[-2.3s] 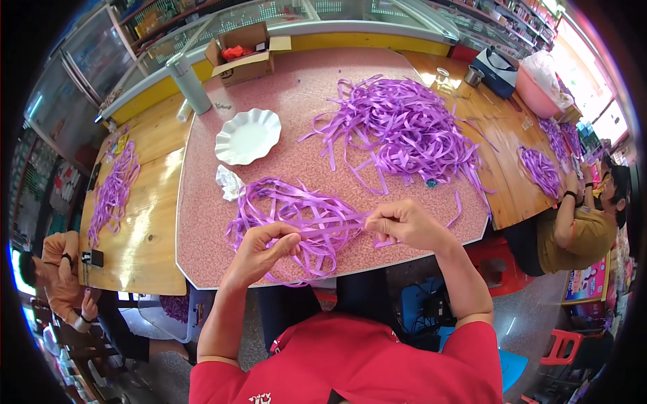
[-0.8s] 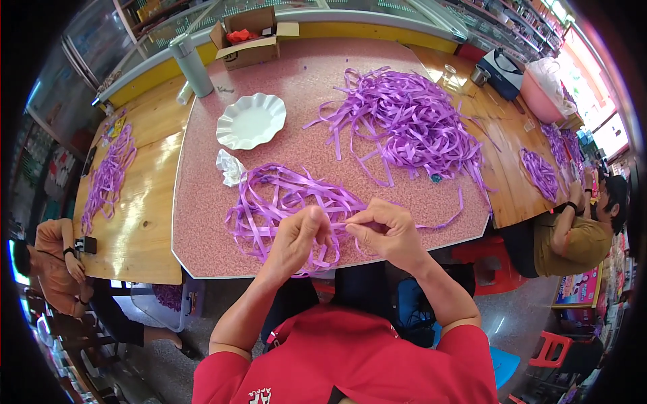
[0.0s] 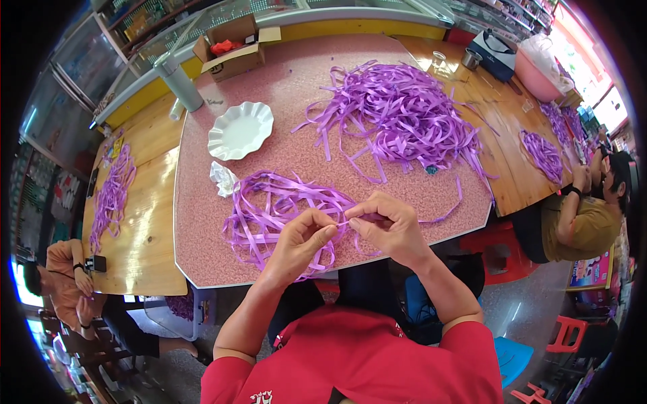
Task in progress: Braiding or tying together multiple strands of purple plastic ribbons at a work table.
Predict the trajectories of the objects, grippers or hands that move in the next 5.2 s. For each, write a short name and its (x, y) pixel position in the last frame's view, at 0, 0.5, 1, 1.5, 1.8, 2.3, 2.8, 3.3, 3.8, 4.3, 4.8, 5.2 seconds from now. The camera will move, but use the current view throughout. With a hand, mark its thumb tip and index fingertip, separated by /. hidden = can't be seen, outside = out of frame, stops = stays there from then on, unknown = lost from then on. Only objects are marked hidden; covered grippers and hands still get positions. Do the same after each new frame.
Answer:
left hand: (333, 228)/(332, 230) (328, 227)/(321, 228) (340, 238)/(337, 232) (327, 220)/(327, 215) (327, 220)/(324, 203) (328, 222)/(310, 187) (328, 225)/(315, 184) (332, 227)/(335, 215) (331, 225)/(332, 221) (332, 227)/(326, 223) (336, 232)/(330, 228) (340, 233)/(337, 220)
right hand: (355, 223)/(350, 216) (346, 224)/(346, 222) (344, 223)/(339, 227) (342, 228)/(344, 223) (344, 226)/(344, 219) (341, 227)/(339, 220) (340, 224)/(339, 217) (350, 214)/(345, 218) (346, 218)/(340, 220) (344, 230)/(340, 220) (348, 226)/(346, 224) (352, 231)/(351, 229)

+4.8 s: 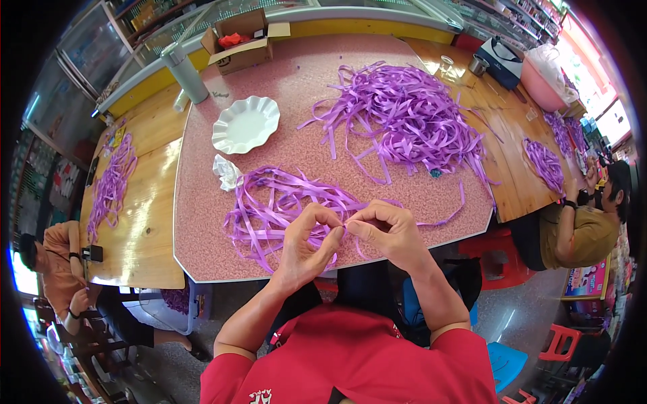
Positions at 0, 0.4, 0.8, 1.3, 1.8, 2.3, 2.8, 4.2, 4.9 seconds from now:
purple ribbon strand: (346, 224) (353, 224) (329, 257) (389, 204) (416, 215) (394, 251) (348, 222) (295, 234) (293, 232)
left hand: (340, 231)/(334, 226) (344, 232)/(342, 218) (313, 265)/(311, 262) (291, 251)/(286, 254) (272, 219)/(259, 195) (387, 259)/(394, 242) (220, 223)/(227, 228) (206, 206)/(204, 203) (249, 228)/(248, 222)
right hand: (353, 225)/(350, 223) (356, 230)/(355, 229) (341, 254)/(341, 252) (379, 231)/(378, 223) (444, 226)/(444, 214) (398, 258)/(395, 252) (439, 225)/(440, 224) (386, 249)/(385, 244) (334, 237)/(331, 224)

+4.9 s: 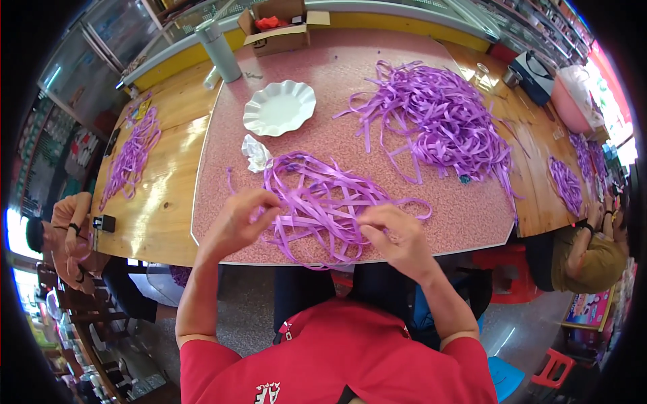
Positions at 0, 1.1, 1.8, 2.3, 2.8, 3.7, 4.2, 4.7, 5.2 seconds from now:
purple ribbon strand: (321, 222) (398, 239) (417, 223) (412, 217) (377, 220) (381, 227) (385, 223) (382, 226) (385, 231)
left hand: (276, 213)/(275, 207) (408, 246)/(425, 235) (367, 198)/(394, 194) (299, 188)/(324, 177) (232, 188)/(252, 172) (384, 233)/(381, 234) (377, 232)/(380, 221) (377, 235)/(379, 225) (382, 240)/(381, 232)
right hand: (363, 232)/(362, 218) (409, 257)/(405, 255) (463, 241)/(460, 229) (526, 245)/(525, 232) (545, 245)/(547, 233) (390, 230)/(389, 219) (399, 229)/(395, 218) (390, 230)/(386, 216) (393, 232)/(390, 224)

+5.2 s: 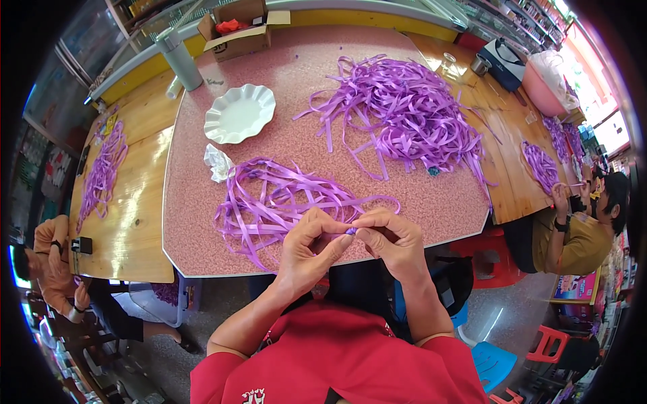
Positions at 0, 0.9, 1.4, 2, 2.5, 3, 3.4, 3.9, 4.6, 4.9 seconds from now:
bundle of purple ribbon loops: (277, 204) (277, 204) (277, 204) (277, 204) (277, 204) (277, 204) (277, 204) (277, 204) (285, 197) (292, 210)
left hand: (349, 240)/(348, 233) (352, 240)/(350, 233) (350, 237)/(346, 233) (358, 241)/(359, 230) (354, 241)/(350, 239) (345, 234)/(348, 242) (334, 231)/(346, 242) (327, 231)/(329, 229) (265, 242)/(266, 191) (269, 254)/(279, 207)
right hand: (359, 232)/(356, 224) (363, 235)/(361, 228) (358, 235)/(356, 228) (368, 241)/(365, 230) (359, 247)/(357, 239) (354, 248)/(354, 237) (353, 246)/(354, 235) (357, 235)/(356, 222) (278, 267)/(269, 220) (318, 247)/(307, 214)

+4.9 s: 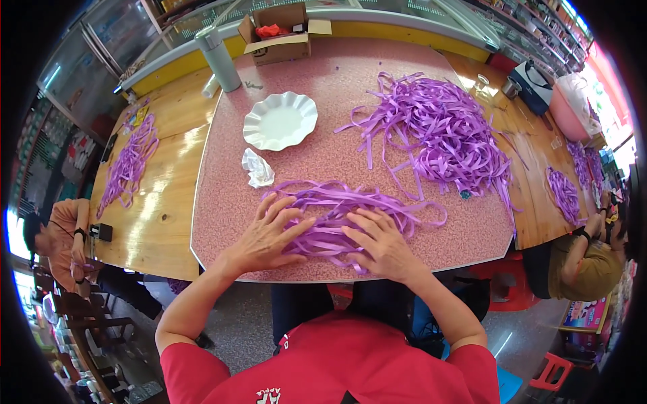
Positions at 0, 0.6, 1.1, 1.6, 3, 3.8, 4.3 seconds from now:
bundle of purple ribbon loops: (329, 222) (344, 222) (348, 228) (348, 236) stops
purple ribbon strand: hidden hidden (385, 167) (385, 174) (425, 189) (365, 150) (349, 174)
left hand: (301, 263)/(315, 218) (327, 268)/(340, 234) (321, 284)/(343, 244) (377, 215)/(375, 184) (362, 218)/(359, 218) (294, 145)/(283, 128) (324, 155)/(346, 171)
right hand: (350, 260)/(343, 227) (359, 255)/(362, 235) (395, 169)/(398, 168) (388, 186)/(384, 178) (468, 187)/(470, 173) (371, 146)/(374, 146) (361, 171)/(364, 168)

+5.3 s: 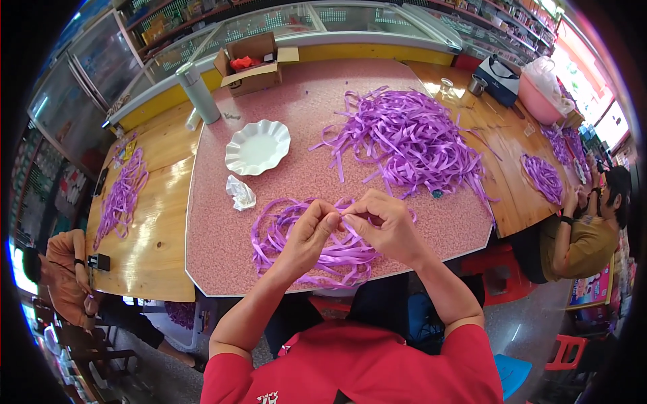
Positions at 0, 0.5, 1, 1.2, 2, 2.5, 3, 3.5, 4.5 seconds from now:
purple ribbon strand: (342, 214) (340, 220) (340, 221) (337, 222) (341, 224) (342, 220) (346, 217) (338, 223) (342, 230)
left hand: (336, 214)/(337, 220) (327, 229)/(325, 226) (339, 229)/(333, 224) (328, 216)/(333, 219) (338, 232)/(337, 221) (340, 227)/(336, 222) (335, 226)/(336, 219) (336, 230)/(331, 222) (336, 239)/(336, 226)
right hand: (351, 218)/(349, 211) (348, 221)/(343, 220) (347, 219)/(341, 225) (342, 226)/(344, 220) (353, 234)/(348, 227) (350, 222)/(352, 218) (354, 217)/(348, 224) (348, 230)/(344, 222) unknown

